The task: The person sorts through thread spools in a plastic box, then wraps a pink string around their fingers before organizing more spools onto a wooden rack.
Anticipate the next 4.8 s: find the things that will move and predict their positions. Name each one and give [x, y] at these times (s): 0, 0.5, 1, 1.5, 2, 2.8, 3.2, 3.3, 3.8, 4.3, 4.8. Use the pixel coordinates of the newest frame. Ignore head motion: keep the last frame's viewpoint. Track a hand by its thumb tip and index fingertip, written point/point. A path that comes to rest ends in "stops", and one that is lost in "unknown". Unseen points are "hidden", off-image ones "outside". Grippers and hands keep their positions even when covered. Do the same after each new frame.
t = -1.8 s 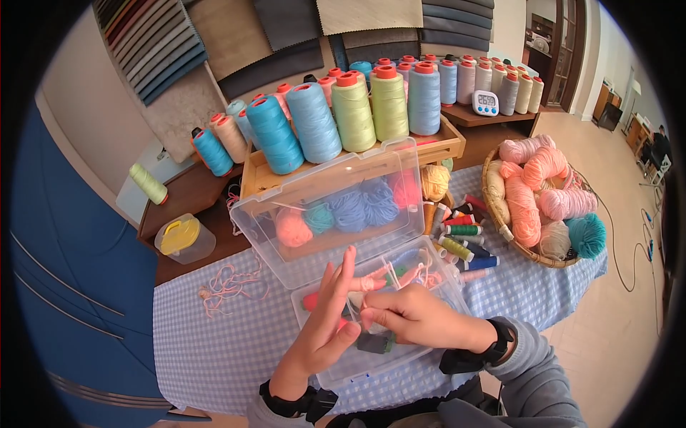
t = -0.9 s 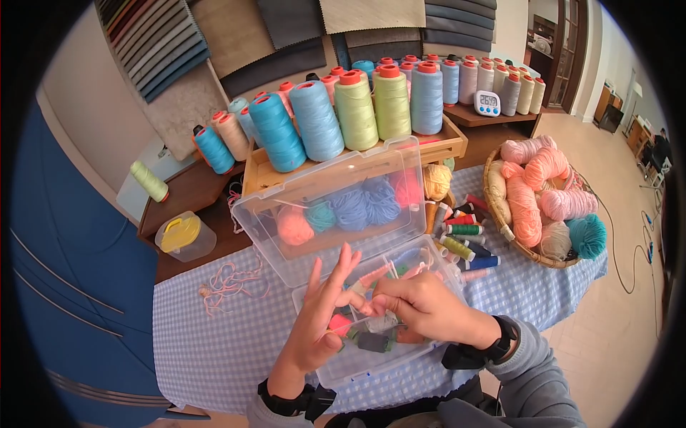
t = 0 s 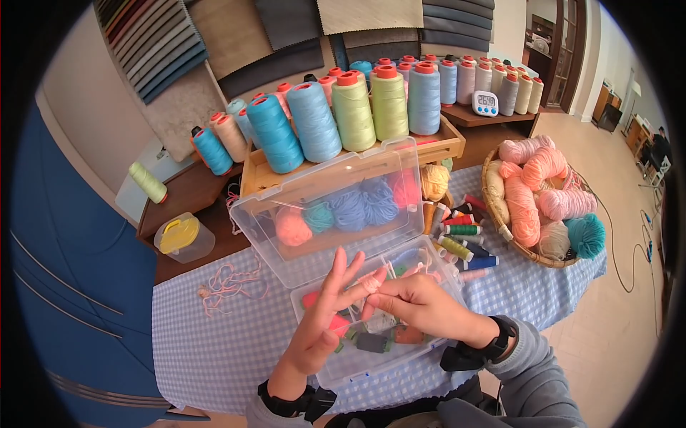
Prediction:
pink string: [371, 285] [370, 276] [366, 302] [354, 302] [364, 300] [342, 303] [331, 304] [336, 304] [357, 300] [364, 308] [364, 319]
left hand: [332, 340]/[339, 247] [358, 342]/[344, 249] [365, 313]/[348, 252] [354, 306]/[353, 261] [363, 303]/[357, 260] [330, 285]/[328, 252] [307, 279]/[326, 249] [313, 281]/[331, 251] [341, 286]/[351, 256] [347, 295]/[358, 258] [330, 316]/[349, 262]
right hand: [376, 300]/[370, 316] [381, 292]/[379, 297] [378, 308]/[382, 307] [409, 274]/[413, 286] [433, 219]/[438, 243] [442, 211]/[442, 227] [442, 211]/[442, 227] [442, 211]/[442, 228] [421, 264]/[413, 267] [381, 301]/[376, 290] [377, 307]/[376, 304]

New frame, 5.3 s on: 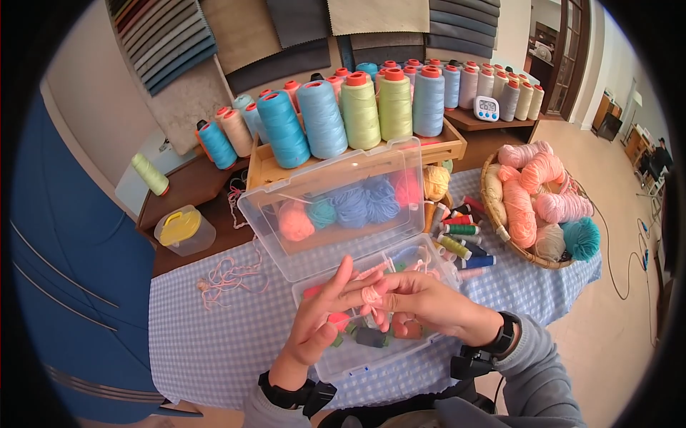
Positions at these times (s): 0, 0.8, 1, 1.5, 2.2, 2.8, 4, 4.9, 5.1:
pink string: [371, 295] [372, 279] stops
left hand: [333, 327]/[344, 251] [331, 310]/[352, 247] [323, 312]/[359, 249] [347, 313]/[367, 256] [325, 305]/[360, 250] [336, 312]/[369, 257] [345, 308]/[372, 259] [344, 311]/[372, 258] [349, 316]/[371, 258]
right hand: [374, 297]/[363, 307] [381, 294]/[388, 284] [383, 293]/[389, 283] [390, 287]/[388, 279] [396, 283]/[398, 272] [390, 288]/[386, 279] [389, 283]/[388, 276] [388, 286]/[392, 279] [382, 284]/[388, 276]

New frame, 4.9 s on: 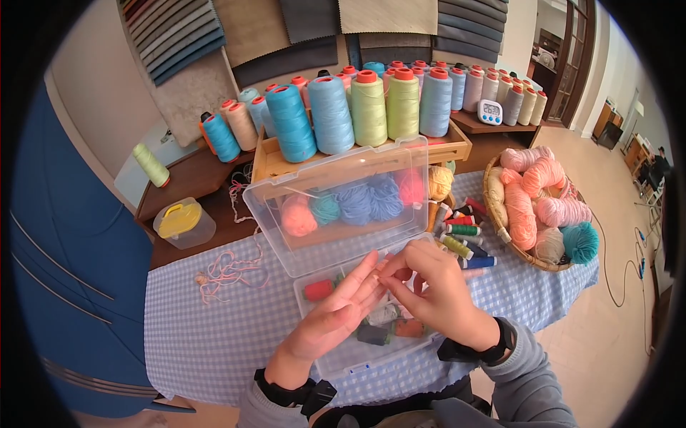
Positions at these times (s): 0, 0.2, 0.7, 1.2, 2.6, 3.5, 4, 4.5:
pink string: [379, 270] [379, 269] [379, 269] [388, 283] [376, 292] [383, 311] [388, 315] [389, 316]
left hand: [352, 306]/[377, 255] [357, 310]/[377, 254] [382, 318]/[370, 251] [391, 319]/[378, 252] [373, 302]/[355, 246] [377, 311]/[371, 257] [382, 312]/[374, 257] [386, 317]/[384, 263]
right hand: [393, 282]/[398, 276] [387, 280]/[393, 272] [389, 273]/[397, 261] [397, 291]/[398, 274] [389, 298]/[390, 284] [409, 322]/[392, 305] [406, 322]/[400, 303] [399, 314]/[400, 301]

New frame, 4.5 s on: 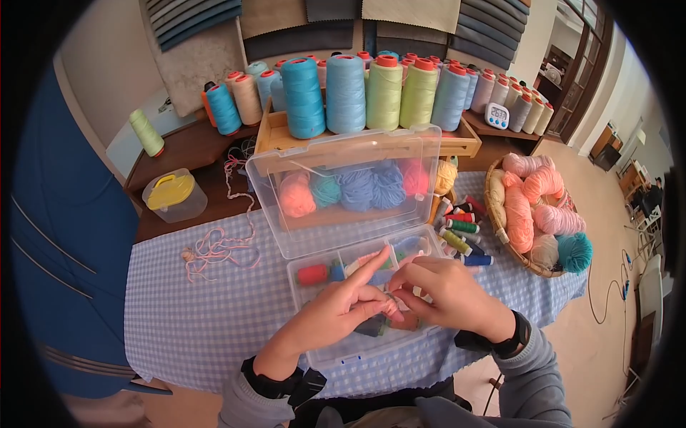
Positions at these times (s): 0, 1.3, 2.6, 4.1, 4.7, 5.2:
pink string: [390, 306] [384, 309] [385, 312] [345, 230] [386, 320] hidden
left hand: [386, 307]/[387, 250] [380, 310]/[381, 251] [381, 318]/[383, 249] [324, 245]/[330, 216] [388, 323]/[371, 284] [340, 316]/[340, 291]
right hand: [400, 305]/[404, 290] [396, 316]/[400, 302] [395, 319]/[394, 305] [467, 191]/[456, 194] stops

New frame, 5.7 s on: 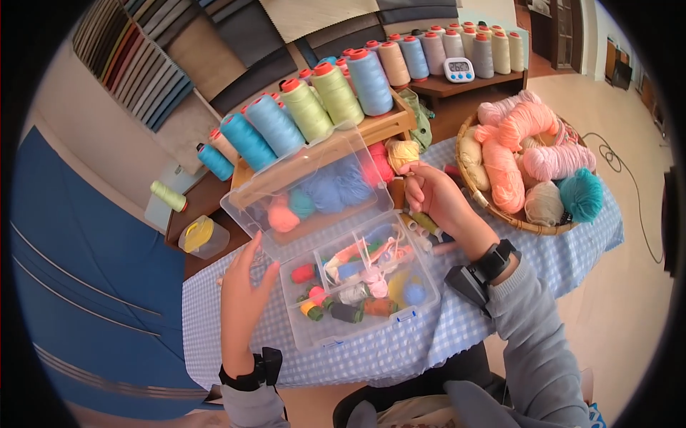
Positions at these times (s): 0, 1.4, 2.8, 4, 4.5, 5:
purple thread spool: hidden hidden hidden hidden [442, 187] [320, 282]
light gray thread spool: hidden hidden [443, 214] hidden hidden [307, 294]
pale pink thread spool: [445, 247] [445, 247] [445, 247] hidden hidden [375, 313]
navy blue thread spool: [459, 234] [459, 234] [459, 234] hidden hidden [394, 309]
left hand: [275, 269]/[260, 237] [227, 268]/[215, 245] [239, 298]/[230, 275] [263, 313]/[257, 294] [261, 311]/[254, 293] [321, 300]/[309, 252]
right hand: [415, 167]/[402, 173] [424, 162]/[410, 169] [584, 271]/[567, 284] [443, 234]/[428, 202] [449, 204]/[435, 177] [327, 303]/[307, 283]

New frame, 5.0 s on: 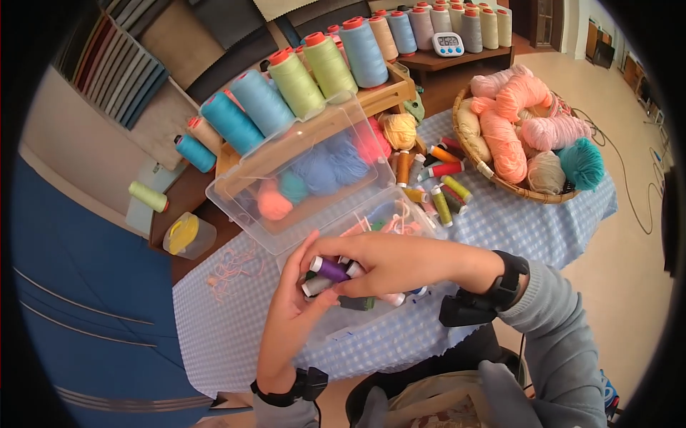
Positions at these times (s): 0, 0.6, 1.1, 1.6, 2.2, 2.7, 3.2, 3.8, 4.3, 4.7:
purple thread spool: [331, 270] [319, 236] [315, 248] [280, 250] [282, 231] [277, 245] [273, 249] [274, 249] [279, 245] [286, 241]
dark green thread spool: hidden [302, 255] [314, 262] stops
light gray thread spool: [317, 285] hidden hidden hidden [285, 282] stops
pale pink thread spool: [392, 297] hidden hidden [320, 284] [323, 316] stops
navy blue thread spool: [416, 290] hidden hidden hidden hidden [341, 266] hidden hidden hidden hidden
left hand: [334, 290]/[314, 237] [290, 269]/[272, 235] [281, 248]/[281, 239] [277, 259]/[275, 271] [288, 260]/[276, 273] [278, 253]/[276, 269] [233, 243]/[251, 250] [241, 243]/[234, 217] [269, 249]/[233, 217] [235, 250]/[225, 217]
right hand: [343, 292]/[316, 273] [322, 246]/[316, 224] [318, 259]/[321, 237] [273, 265]/[291, 240] [277, 245]/[294, 224] [281, 248]/[286, 232] [282, 249]/[282, 231] [283, 249]/[287, 235] [287, 250]/[290, 235] [294, 244]/[290, 227]

